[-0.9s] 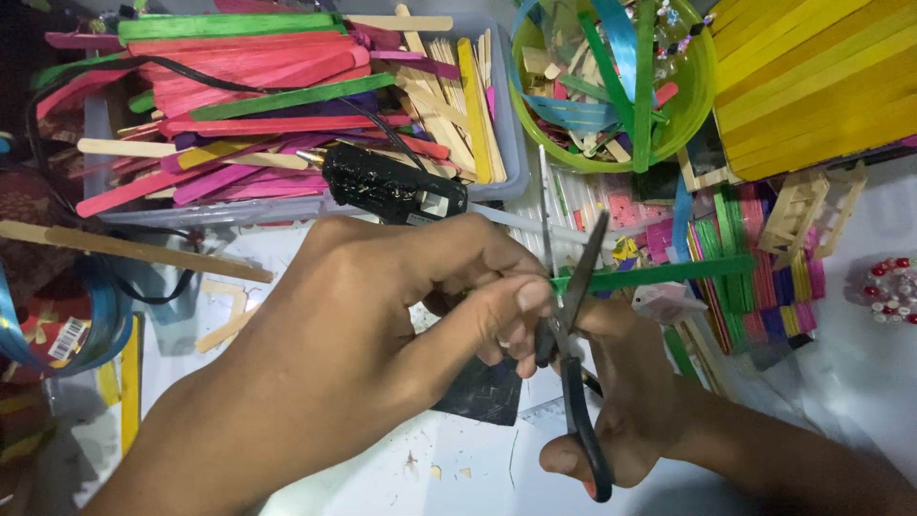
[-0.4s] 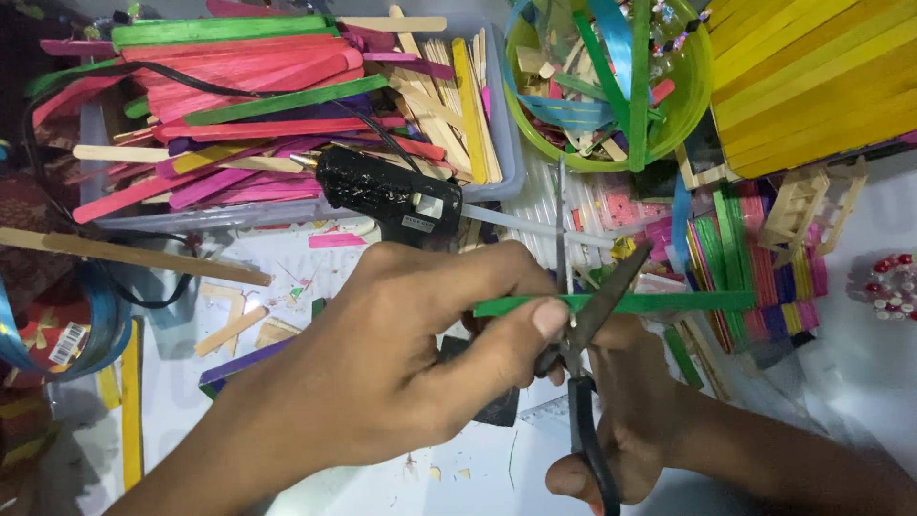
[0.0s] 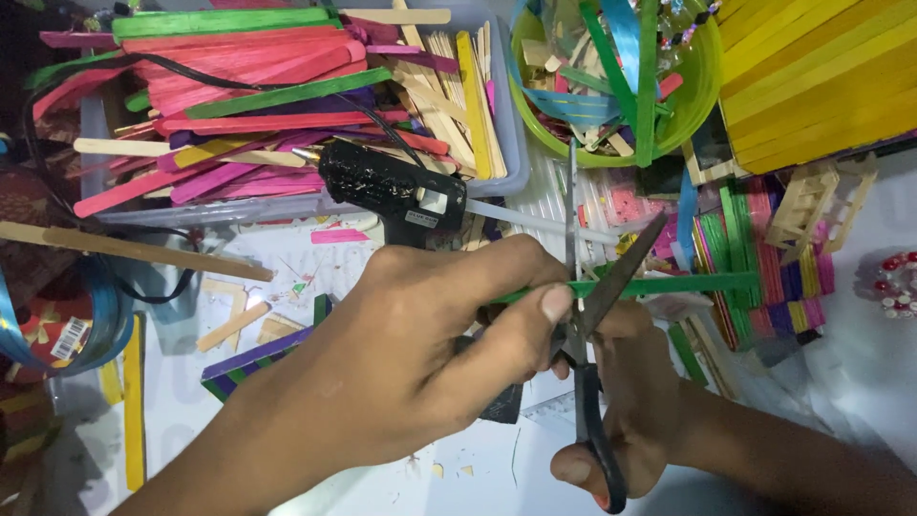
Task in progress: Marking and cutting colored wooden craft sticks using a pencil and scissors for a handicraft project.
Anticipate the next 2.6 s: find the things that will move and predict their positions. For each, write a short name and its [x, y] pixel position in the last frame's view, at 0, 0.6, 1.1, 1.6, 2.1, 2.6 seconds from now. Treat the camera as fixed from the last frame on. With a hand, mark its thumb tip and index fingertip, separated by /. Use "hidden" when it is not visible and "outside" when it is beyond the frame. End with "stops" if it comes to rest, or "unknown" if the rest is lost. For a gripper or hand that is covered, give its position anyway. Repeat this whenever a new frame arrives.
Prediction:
green craft stick: [623, 288] [620, 276] [620, 276] [620, 278] [607, 276] [606, 274]
left hand: [552, 304]/[552, 325] [550, 293]/[537, 325] [555, 291]/[544, 320] [555, 290]/[536, 324] [552, 295]/[527, 321] [551, 288]/[524, 327]
right hand: [567, 453]/[554, 334] [556, 447]/[561, 363] [559, 444]/[560, 339] [563, 441]/[566, 341] [560, 441]/[562, 331] [545, 432]/[570, 365]

